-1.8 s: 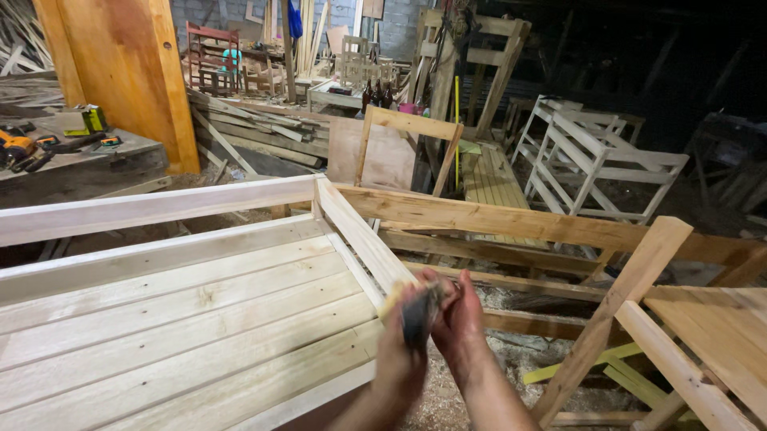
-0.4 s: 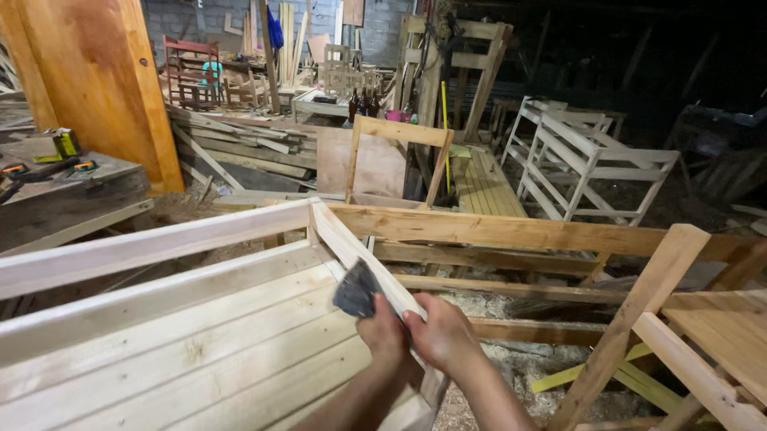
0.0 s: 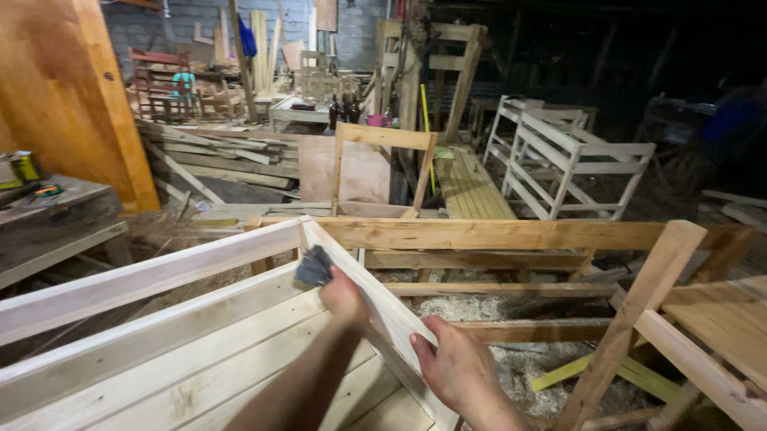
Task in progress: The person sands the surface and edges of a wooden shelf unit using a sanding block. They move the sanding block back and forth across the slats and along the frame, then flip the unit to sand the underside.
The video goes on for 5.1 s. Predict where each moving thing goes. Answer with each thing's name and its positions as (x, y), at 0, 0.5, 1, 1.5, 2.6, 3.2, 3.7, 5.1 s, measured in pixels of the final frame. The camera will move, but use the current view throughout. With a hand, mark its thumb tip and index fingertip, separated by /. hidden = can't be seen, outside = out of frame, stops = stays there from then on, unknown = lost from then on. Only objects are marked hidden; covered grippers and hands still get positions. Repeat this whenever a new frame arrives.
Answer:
folded sandpaper, dark grey with tan backing: (314, 268) (305, 272) (352, 327) (381, 325) (403, 386) (398, 374) (409, 384) (419, 393)
left hand: (327, 252)/(339, 263) (323, 259)/(341, 252) (369, 320)/(383, 313) (394, 348)/(377, 339) (430, 387)/(433, 382) (425, 373)/(424, 377) (436, 389)/(433, 387) (450, 399)/(444, 402)
right hand: (413, 335)/(424, 317) (414, 342)/(425, 329) (431, 325)/(426, 313) (434, 322)/(424, 322) (420, 318)/(417, 307) (417, 324)/(415, 300) (413, 321)/(409, 298) (404, 318)/(397, 292)

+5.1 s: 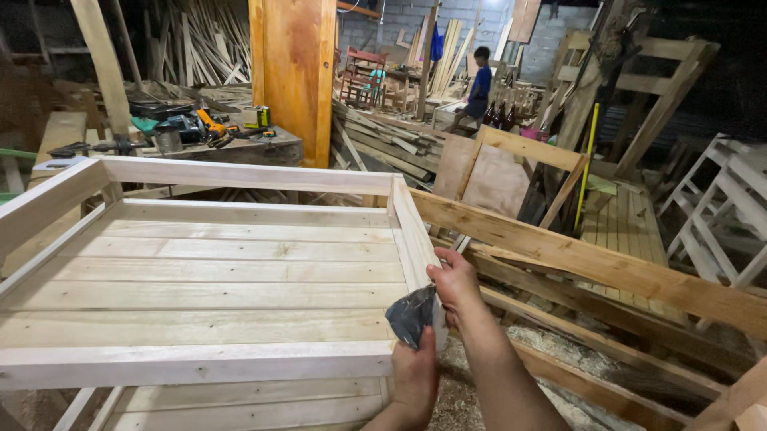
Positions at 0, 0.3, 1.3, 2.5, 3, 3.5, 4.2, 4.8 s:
folded sandpaper, dark grey with tan backing: (411, 316) (415, 309) (430, 287) (380, 270) (430, 279) (431, 282) (409, 279) (361, 325)
left hand: (430, 328)/(430, 336) (433, 317)/(427, 319) (445, 303)/(442, 298) (400, 286)/(398, 281) (443, 295)/(441, 281) (449, 303)/(449, 292) (424, 300)/(422, 302) (382, 340)/(387, 339)
right hand: (427, 266)/(433, 248) (430, 262)/(432, 252) (444, 256)/(431, 254) (441, 261)/(436, 253) (453, 262)/(446, 262) (452, 259)/(441, 257) (446, 259)/(435, 255) (444, 262)/(438, 256)

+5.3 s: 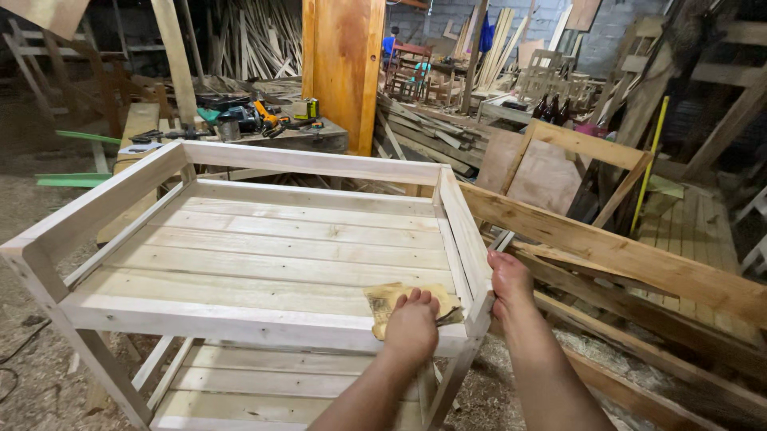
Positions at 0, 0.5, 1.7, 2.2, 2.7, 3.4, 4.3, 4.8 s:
folded sandpaper, dark grey with tan backing: (407, 305) (370, 296) (460, 282) (483, 289) (477, 304) (472, 295) (475, 293) (419, 314)
left hand: (427, 307)/(435, 298) (383, 289)/(394, 303) (477, 296)/(476, 308) (483, 313)/(497, 300) (482, 328)/(486, 324) (482, 320)/(480, 310) (481, 325)/(489, 322) (432, 325)/(437, 324)
right hand: (487, 247)/(483, 244) (489, 248)/(485, 249) (488, 249)/(482, 246) (522, 280)/(508, 281) (535, 300)/(530, 294) (527, 285)/(520, 280) (533, 289)/(529, 282) (538, 286)/(534, 280)

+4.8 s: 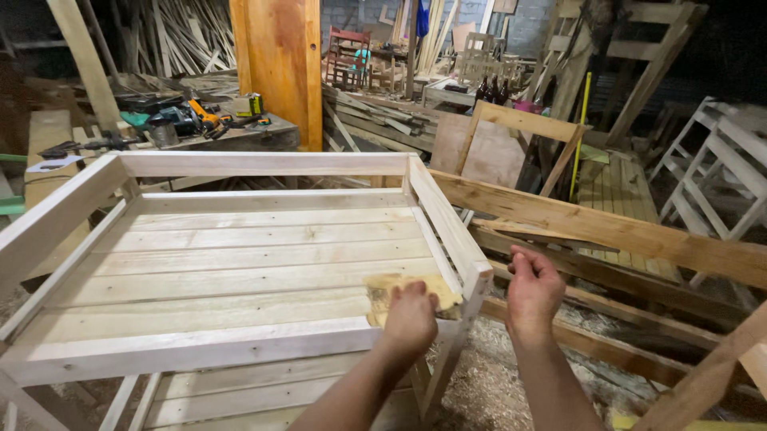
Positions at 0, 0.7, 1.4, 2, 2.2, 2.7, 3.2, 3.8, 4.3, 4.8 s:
folded sandpaper, dark grey with tan backing: (410, 297) (245, 280) (280, 282) (345, 232) (341, 258) (398, 249) (279, 257) (262, 257) (322, 252) (363, 263)
left hand: (425, 305)/(428, 304) (268, 277)/(271, 263) (272, 301)/(280, 284) (230, 287)/(206, 259) (232, 282)/(215, 261) (225, 278)/(200, 258) (216, 278)/(198, 255) (199, 279)/(179, 256) (197, 279)/(179, 256) (187, 282)/(178, 258)
right hand: (518, 254)/(514, 249) (384, 251)/(383, 241) (262, 310)/(268, 262) (340, 253)/(333, 234) (332, 282)/(321, 263) (384, 271)/(383, 252) (280, 274)/(269, 264) (260, 275)/(245, 257) (308, 259)/(304, 260) (349, 278)/(345, 257)

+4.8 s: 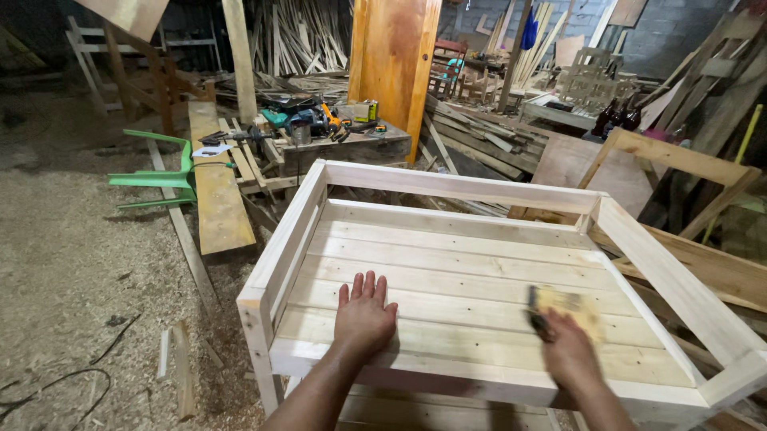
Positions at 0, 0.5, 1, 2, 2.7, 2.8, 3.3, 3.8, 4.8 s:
folded sandpaper, dark grey with tan backing: (563, 315) (476, 317) (415, 315) (375, 317) (356, 302) (356, 299) (344, 298) (317, 299) (427, 342)
left hand: (393, 304)/(379, 276) (380, 310)/(370, 281) (362, 333)/(336, 299) (339, 378)/(307, 327) (321, 386)/(302, 336) (318, 385)/(303, 333) (316, 377)/(308, 345) (283, 367)/(286, 372) (261, 393)/(266, 389)
right hand: (546, 328)/(537, 303) (464, 340)/(449, 332) (406, 350)/(396, 326) (366, 355)/(351, 327) (338, 353)/(333, 311) (341, 340)/(331, 308) (334, 337)/(314, 303) (300, 346)/(282, 312) (413, 380)/(400, 330)

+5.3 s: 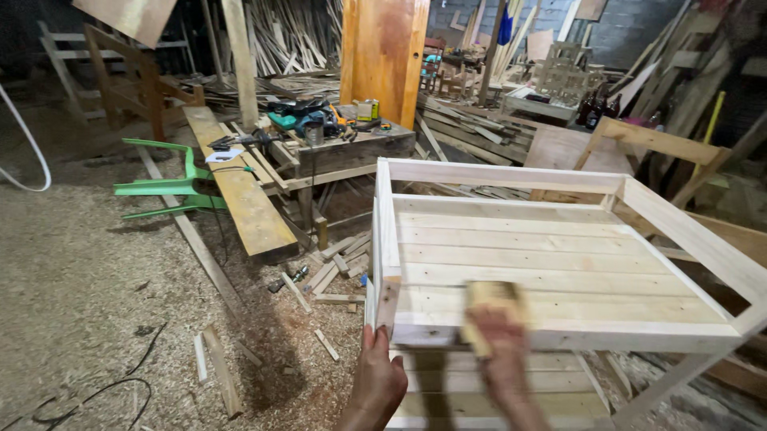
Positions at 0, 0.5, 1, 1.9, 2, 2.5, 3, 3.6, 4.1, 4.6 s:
folded sandpaper, dark grey with tan backing: (495, 311) (450, 311) (532, 314) (659, 315) (656, 317) (689, 325) (696, 331) (715, 347) (734, 350) (685, 345)
left hand: (396, 356)/(379, 326) (437, 366)/(415, 317) (513, 358)/(487, 313) (532, 346)/(507, 312) (538, 346)/(513, 312) (540, 345)/(522, 312) (551, 345)/(545, 324) (548, 339)/(549, 329) (544, 346)/(554, 322) (518, 351)/(521, 327)
right hand: (479, 329)/(468, 308) (448, 352)/(431, 315) (517, 336)/(506, 309) (620, 342)/(624, 308) (617, 344)/(616, 310) (639, 351)/(655, 321) (646, 335)/(666, 322) (677, 341)/(716, 336) (707, 339)/(733, 327) (653, 338)/(669, 319)

